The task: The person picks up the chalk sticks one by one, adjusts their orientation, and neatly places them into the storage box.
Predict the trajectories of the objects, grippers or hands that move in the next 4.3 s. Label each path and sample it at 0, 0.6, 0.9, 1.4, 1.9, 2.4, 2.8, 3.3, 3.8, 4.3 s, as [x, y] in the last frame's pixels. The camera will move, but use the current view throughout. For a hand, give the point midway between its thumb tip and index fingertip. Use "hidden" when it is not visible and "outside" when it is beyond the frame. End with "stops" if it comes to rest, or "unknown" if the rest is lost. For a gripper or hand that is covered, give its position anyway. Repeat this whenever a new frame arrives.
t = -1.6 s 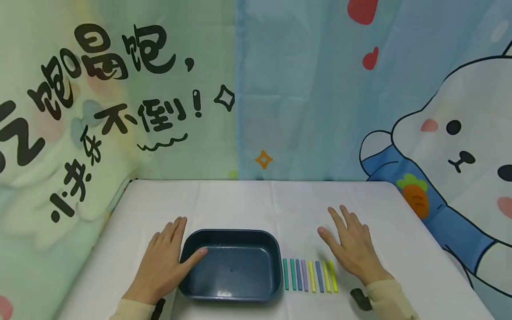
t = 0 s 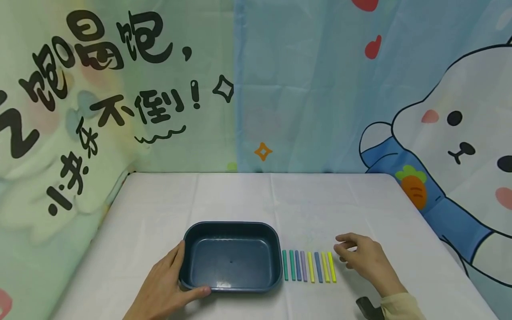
yellow chalk stick: [332, 267] [332, 267] [332, 266] [332, 267] [332, 265] [314, 252] [299, 249] [275, 245] [253, 246] [232, 245]
right hand: [347, 237] [346, 248] [343, 251] [342, 252] [341, 250] [325, 239] [310, 234] [289, 228] [269, 230] [252, 229]

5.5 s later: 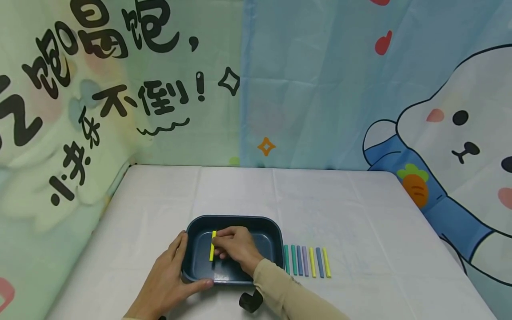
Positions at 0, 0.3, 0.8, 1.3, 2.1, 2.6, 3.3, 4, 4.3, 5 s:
right hand: [233, 233] [232, 238] [230, 243] [231, 244] [235, 234] [247, 229] [277, 223] [328, 225] [337, 236] [340, 250]

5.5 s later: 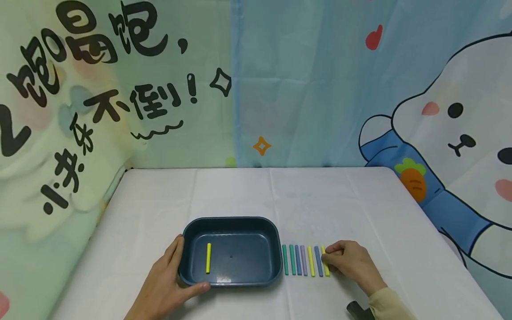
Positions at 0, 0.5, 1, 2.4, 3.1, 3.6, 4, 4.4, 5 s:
yellow chalk stick: [326, 260] [326, 260] [326, 256] [298, 242] [271, 233] [249, 235] [233, 237] [215, 243] [212, 249]
right hand: [337, 249] [338, 249] [338, 244] [312, 229] [288, 221] [268, 223] [253, 226] [236, 232] [233, 238]

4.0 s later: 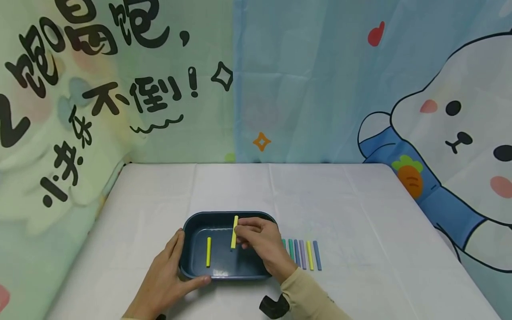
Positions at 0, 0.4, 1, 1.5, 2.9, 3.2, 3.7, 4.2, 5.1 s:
yellow chalk stick: [234, 232] [216, 237] [213, 244] [214, 247] stops
right hand: [254, 221] [237, 227] [233, 233] [234, 239] [236, 234] [239, 231] [251, 223] [280, 220] [326, 226]

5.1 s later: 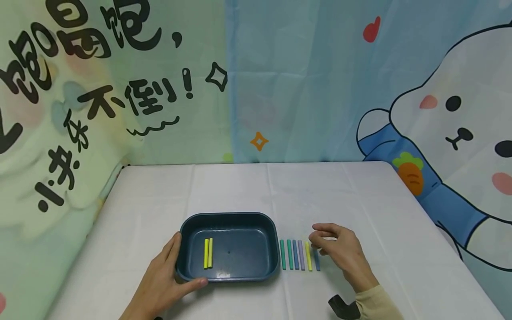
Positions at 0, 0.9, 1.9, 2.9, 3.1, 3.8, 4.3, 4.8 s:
blue chalk stick: [317, 258] [316, 256] [316, 254] [300, 242] [295, 241] [272, 233] [257, 230] [235, 232]
right hand: [324, 226] [330, 242] [329, 243] [314, 230] [310, 228] [288, 220] [273, 218] [255, 220]

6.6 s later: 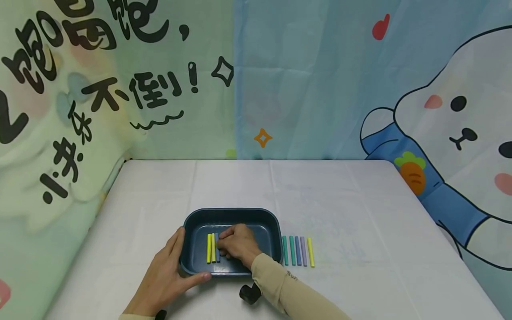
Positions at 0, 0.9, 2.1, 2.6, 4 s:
right hand: [237, 237] [254, 226] [274, 220] [292, 217] [326, 239]

